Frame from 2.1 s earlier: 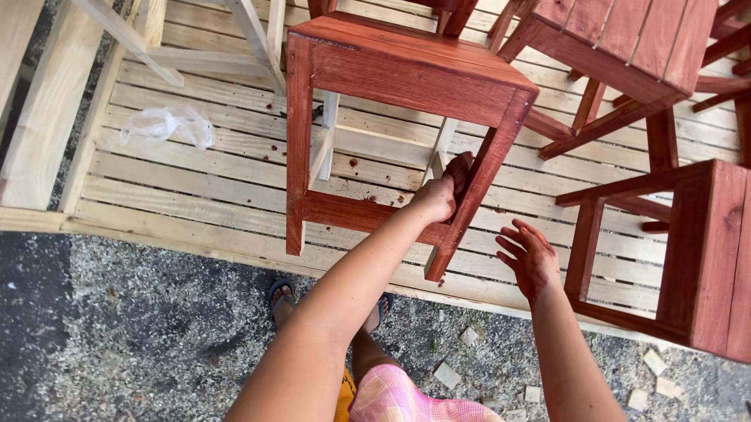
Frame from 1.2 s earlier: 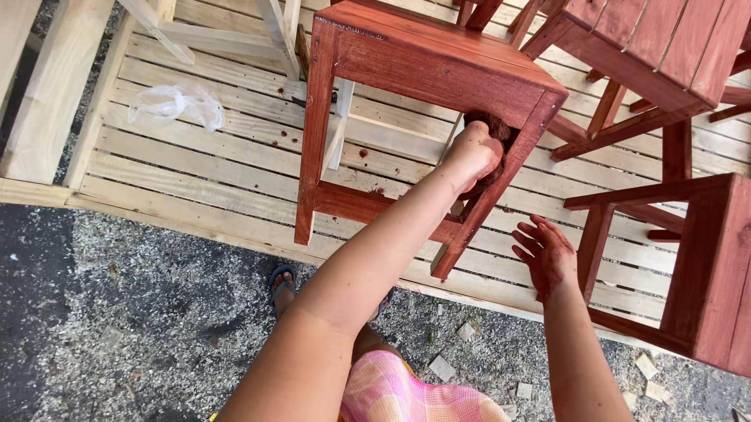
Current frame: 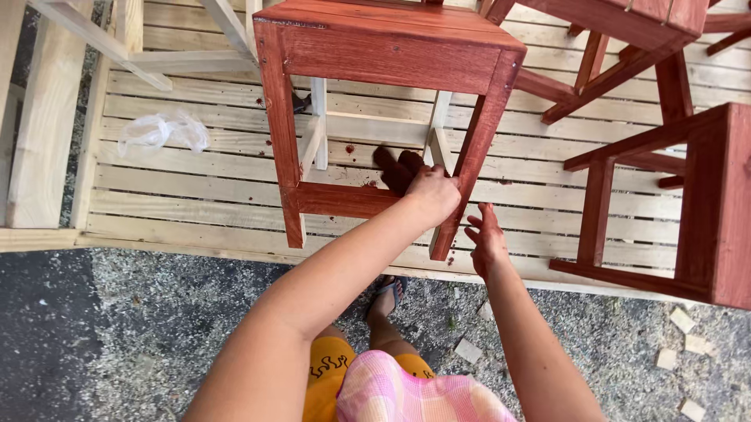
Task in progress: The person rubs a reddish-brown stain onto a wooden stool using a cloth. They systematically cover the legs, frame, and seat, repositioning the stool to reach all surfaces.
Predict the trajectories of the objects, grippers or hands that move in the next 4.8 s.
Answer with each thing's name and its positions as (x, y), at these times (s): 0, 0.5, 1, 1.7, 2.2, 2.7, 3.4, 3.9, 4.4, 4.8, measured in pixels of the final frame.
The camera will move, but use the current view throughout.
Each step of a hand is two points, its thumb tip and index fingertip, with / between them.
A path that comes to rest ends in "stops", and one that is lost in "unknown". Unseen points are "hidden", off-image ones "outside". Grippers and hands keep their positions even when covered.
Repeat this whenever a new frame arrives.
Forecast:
stain-soaked brown cloth: (398, 169) (388, 168) (391, 181) (401, 176) (415, 186) (399, 182) (485, 190) (550, 43) (496, 45) (463, 183)
left hand: (446, 199)/(451, 190) (436, 181)/(437, 174) (425, 218)/(423, 208) (431, 196)/(438, 182) (395, 169)/(469, 187) (377, 159)/(412, 155) (463, 140)/(485, 130) (298, 113)/(300, 103) (251, 135)/(251, 124) (249, 154)/(250, 146)
right hand: (487, 206)/(480, 206) (523, 212)/(508, 211) (507, 210)/(496, 207) (494, 210)/(499, 192) (416, 217)/(436, 160) (447, 201)/(390, 154) (530, 232)/(480, 176) (543, 54)/(566, 33) (480, 59)/(494, 34) (454, 184)/(465, 174)

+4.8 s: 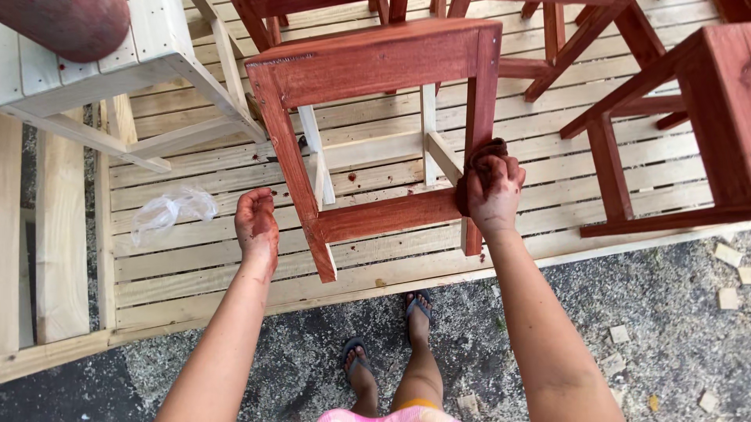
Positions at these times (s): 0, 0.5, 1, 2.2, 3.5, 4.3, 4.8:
stain-soaked brown cloth: (481, 170) (478, 258) (485, 206) (305, 214) (338, 286) (481, 217) (360, 233)
left hand: (269, 200)/(268, 193) (273, 225)/(273, 213) (245, 224)/(243, 215) (177, 223)/(183, 215) (193, 243)/(200, 237) (204, 239)/(211, 232) (207, 240)/(214, 234)
right hand: (472, 173)/(481, 161) (475, 257)/(486, 246) (487, 202)/(505, 185) (294, 202)/(311, 190) (321, 295)/(330, 284) (499, 199)/(507, 205) (350, 220)/(368, 217)

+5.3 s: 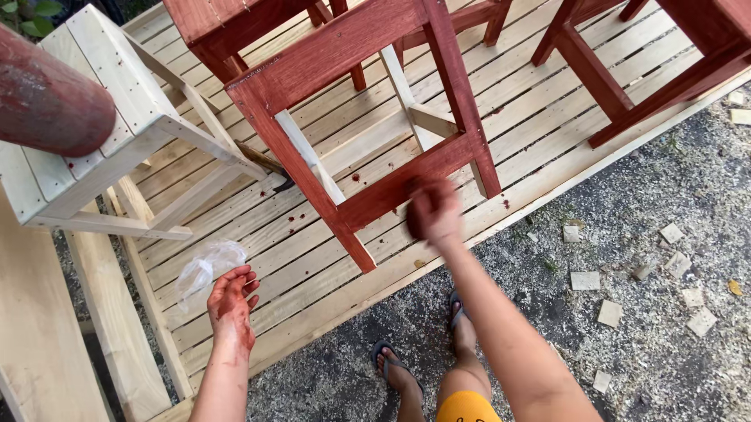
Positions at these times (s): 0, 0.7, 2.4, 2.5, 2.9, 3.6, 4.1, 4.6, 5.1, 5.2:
stain-soaked brown cloth: (421, 209) (368, 243) (335, 233) (333, 232) (425, 104) (452, 66) (500, 201) (358, 232) (380, 194) (436, 171)
left hand: (242, 277)/(245, 270) (247, 288)/(248, 281) (229, 303)/(231, 296) (228, 302)/(230, 295) (236, 273)/(237, 266) (249, 260)/(249, 254) (266, 268)/(266, 261) (248, 294)/(248, 287) (237, 308)/(238, 301) (244, 299)/(243, 293)
right hand: (417, 193)/(419, 191) (355, 251)/(356, 239) (324, 226)/(332, 219) (316, 236)/(326, 228) (414, 81)/(430, 82) (439, 66)/(452, 52) (491, 198)/(502, 194) (348, 235)/(342, 219) (377, 227)/(365, 216) (417, 197)/(408, 187)

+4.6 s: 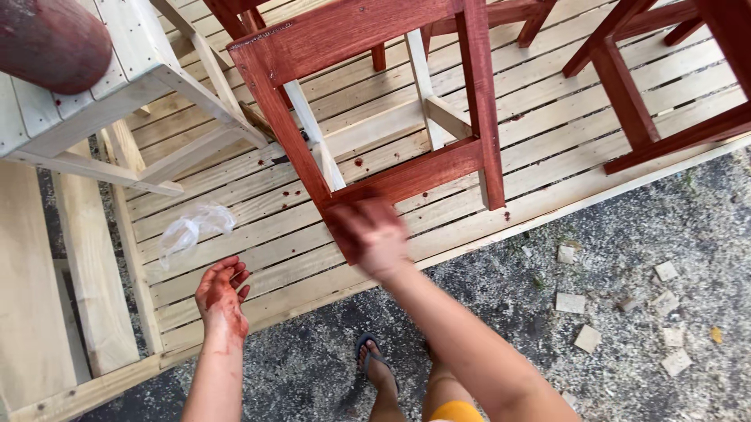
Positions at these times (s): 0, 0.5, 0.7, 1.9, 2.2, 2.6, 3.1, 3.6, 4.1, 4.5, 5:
stain-soaked brown cloth: (351, 227) (381, 189) (443, 177) (488, 177) (498, 177) (468, 237) (202, 40) (324, 229) (444, 211) (446, 203) (379, 207)
partly stained wooden stool: (378, 103) (378, 103) (378, 103) (378, 103) (378, 103) (378, 103) (378, 103) (378, 103) (378, 103) (378, 103) (352, 97)
left hand: (229, 268)/(231, 261) (217, 280)/(218, 272) (225, 273)/(225, 265) (218, 276)/(218, 268) (232, 270)/(233, 262) (224, 269)/(225, 262) (160, 301)/(163, 293) (182, 298)/(184, 290) (257, 252)/(262, 246) (276, 242)/(284, 239) (251, 232)/(249, 224)
right hand: (340, 229)/(336, 212) (372, 222)/(362, 210) (418, 199)/(411, 189) unknown

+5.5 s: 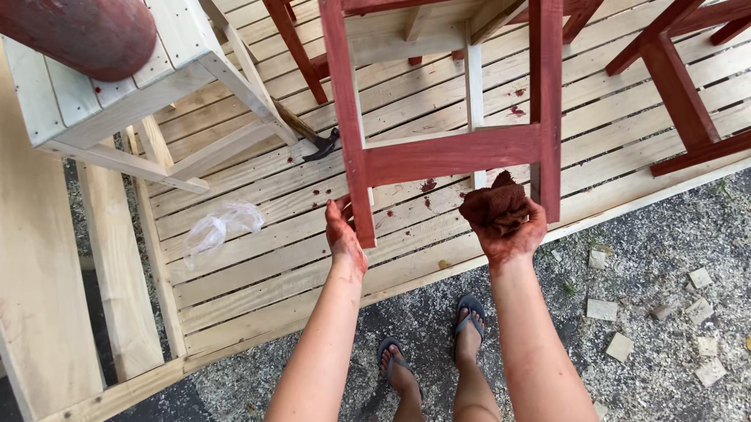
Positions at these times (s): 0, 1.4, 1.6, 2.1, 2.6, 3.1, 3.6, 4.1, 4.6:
stain-soaked brown cloth: (495, 206) (487, 204) (411, 228) (388, 263) (385, 279) (385, 253) (384, 245) (387, 246) (406, 250)
partly stained wooden stool: (440, 80) (437, 106) (440, 116) (435, 124) (439, 133) (436, 132) (434, 130) (435, 116) (437, 119)
left hand: (328, 203)/(350, 195) (333, 228)/(340, 222) (333, 227)/(342, 222) (340, 224)/(352, 223) (338, 223)/(351, 223) (338, 227)/(349, 227) (339, 228)/(351, 227) (338, 225)/(352, 225) (341, 221)/(354, 223)
right hand: (527, 200)/(506, 179) (501, 200)/(492, 177) (423, 221)/(417, 199) (399, 278)/(377, 236) (395, 296)/(378, 249) (384, 271)/(375, 220) (384, 255)/(373, 205) (395, 256)/(377, 205) (413, 258)/(398, 215)

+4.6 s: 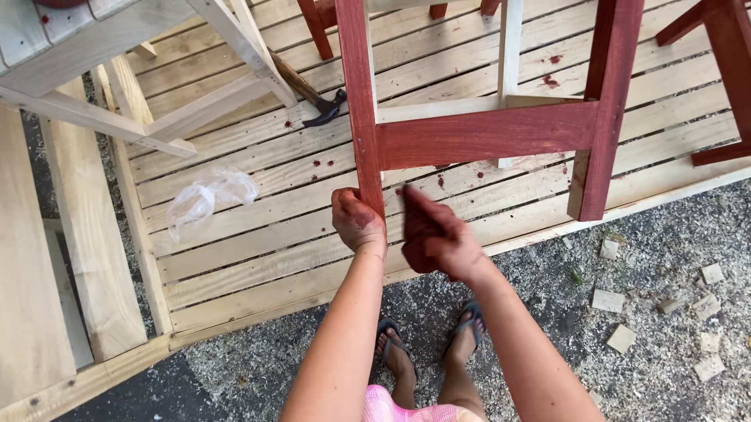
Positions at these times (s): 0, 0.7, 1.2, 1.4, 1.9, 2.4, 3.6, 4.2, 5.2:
stain-soaked brown cloth: (421, 232) (411, 193) (546, 187) (549, 190) (549, 185) (410, 215) (407, 207) (441, 225) (483, 205)
partly stained wooden stool: (475, 73) (475, 65) (472, 65) (471, 65) (472, 60) (468, 61) (472, 59) (482, 42) outside
left hand: (345, 195)/(360, 198) (340, 196)/(353, 199) (338, 198)/(352, 200) (339, 199)/(352, 201) (341, 196)/(354, 200) (339, 195)/(351, 199) (348, 191)/(358, 196) (362, 188)/(372, 193) (463, 202)/(450, 185)
right hand: (429, 243)/(414, 192) (438, 187)/(417, 176) (571, 192)/(565, 155) (561, 211)/(578, 161) (566, 198)/(564, 160) (434, 224)/(417, 184) (404, 216)/(388, 181) (443, 240)/(428, 186) (493, 186)/(500, 172)

